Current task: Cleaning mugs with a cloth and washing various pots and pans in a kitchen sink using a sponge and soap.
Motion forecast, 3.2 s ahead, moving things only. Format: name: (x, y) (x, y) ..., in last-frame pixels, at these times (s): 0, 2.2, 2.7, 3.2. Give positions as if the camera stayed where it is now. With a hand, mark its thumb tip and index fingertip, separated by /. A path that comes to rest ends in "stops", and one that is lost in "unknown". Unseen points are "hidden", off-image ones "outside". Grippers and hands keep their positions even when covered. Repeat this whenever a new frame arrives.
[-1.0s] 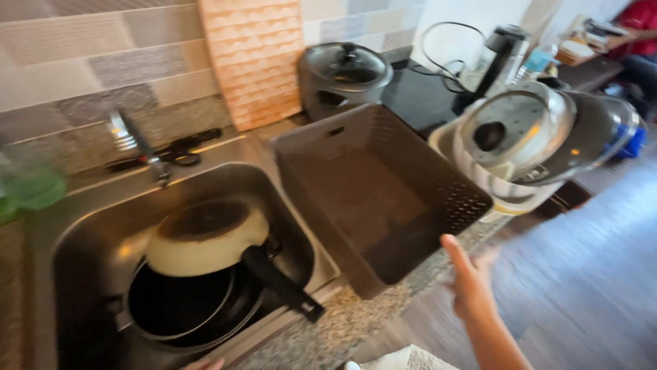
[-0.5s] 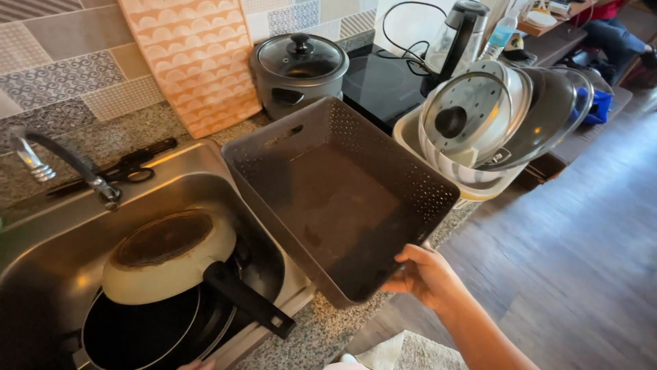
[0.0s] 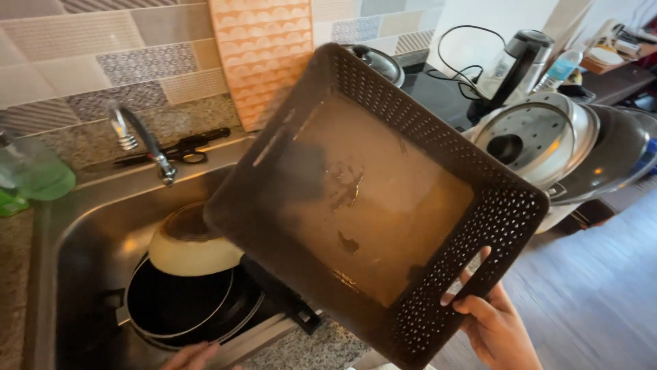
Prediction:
brown perforated plastic basket: (375, 206) (168, 289) (177, 294) (192, 294)
right hand: (459, 305)/(482, 247) (288, 258)/(286, 243) (292, 259)/(289, 245) (302, 248)/(292, 238)

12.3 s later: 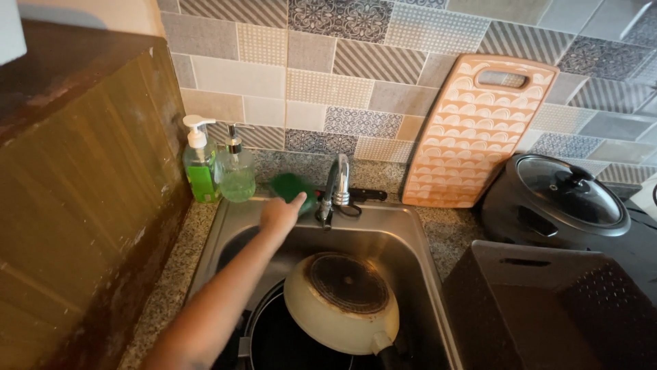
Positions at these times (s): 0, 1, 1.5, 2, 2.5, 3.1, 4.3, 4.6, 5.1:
yellow sponge: hidden hidden hidden outside (213, 277) (189, 259) (255, 254) (348, 250) (360, 241)
green soap bottle with white pump: (201, 170) (209, 175) (190, 237) (168, 287) (164, 266) (156, 250) (149, 289) stops
left hand: (303, 194)/(285, 204) (198, 149)/(189, 134) (173, 194)/(172, 177) (139, 250)/(138, 233) (150, 264)/(128, 240) (132, 267)/(127, 245) (172, 299)/(143, 281) (274, 265)/(286, 239) (328, 231)/(334, 220)

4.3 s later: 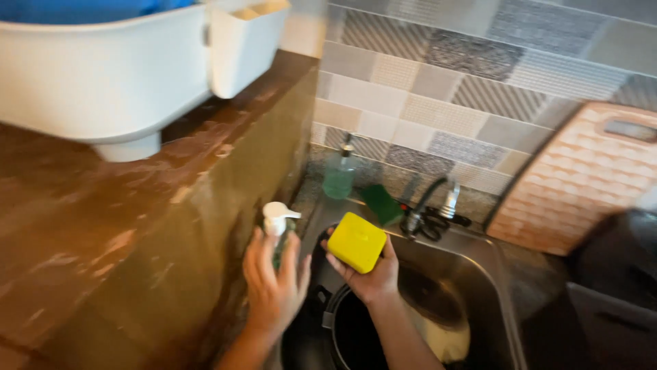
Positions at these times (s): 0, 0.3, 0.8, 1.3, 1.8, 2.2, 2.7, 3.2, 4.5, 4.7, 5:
yellow sponge: (356, 243) (435, 261) (451, 255) (432, 240) (435, 248) (431, 246) (434, 246) (430, 257) (443, 329) (462, 326) (438, 344)
left hand: (307, 257)/(294, 237) (374, 255)/(390, 236) (409, 242)/(416, 234) (397, 246)/(409, 234) (396, 241)/(413, 221) (409, 258)/(413, 237) (400, 302)/(397, 255) outside/(290, 340) outside outside outside
right hand: (381, 232)/(344, 223) (463, 260)/(437, 250) (485, 250)/(456, 246) (462, 233)/(432, 225) (459, 237)/(432, 235) (462, 232)/(434, 233) (450, 222)/(429, 227) (449, 218)/(412, 247) (442, 279)/(437, 316) (484, 280)/(455, 318) (448, 291)/(429, 323)

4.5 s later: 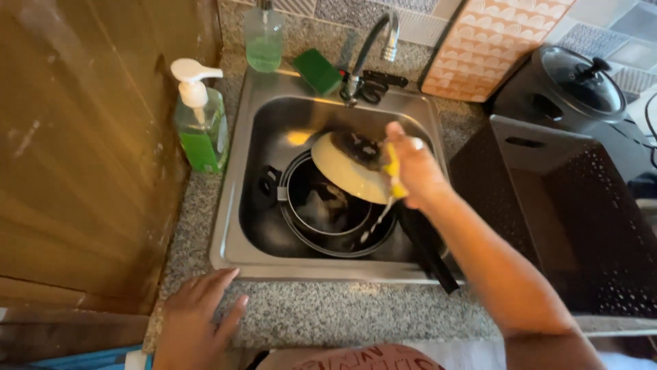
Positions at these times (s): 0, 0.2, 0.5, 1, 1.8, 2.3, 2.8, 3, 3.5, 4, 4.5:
yellow sponge: (394, 171) (411, 163) (391, 184) (401, 161) (373, 160) (378, 167) (375, 211) (362, 219) (307, 208) (277, 225) (298, 240)
cream frying pan with black handle: (354, 166) (354, 166) (354, 166) (354, 166) (350, 167) (359, 178) (335, 222) (328, 237) (311, 223) (317, 225) (320, 225)
left hand: (242, 298)/(236, 269) (249, 300)/(244, 272) (266, 300)/(264, 273) (266, 307)/(264, 277) (437, 241)/(399, 227) (381, 274)/(379, 277) (301, 363)/(295, 316) (295, 367)/(290, 328) (291, 331)/(270, 333) stops
right hand: (392, 124)/(388, 162) (431, 114)/(406, 157) (398, 133)/(383, 167) (402, 120)/(411, 138) (373, 166)/(375, 153) (377, 165)/(377, 148) (375, 211)/(372, 191) (364, 221)/(359, 202) (330, 208)/(300, 200) (273, 229)/(267, 236) (308, 258)/(297, 245)

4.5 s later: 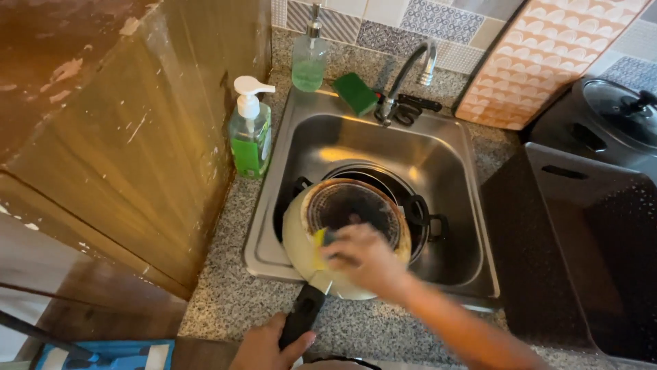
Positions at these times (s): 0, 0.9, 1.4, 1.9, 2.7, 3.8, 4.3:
yellow sponge: (324, 247) (412, 226) (334, 236) (335, 241) (323, 231) (312, 229) (322, 197)
cream frying pan with black handle: (346, 236) (348, 237) (346, 237) (344, 237) (352, 237) (356, 241) (358, 247)
right hand: (332, 264)/(323, 251) (436, 204)/(397, 205) (341, 245)/(338, 242) (337, 255)/(330, 241) (332, 249)/(327, 253) (319, 242)/(298, 227) (328, 207)/(316, 194)

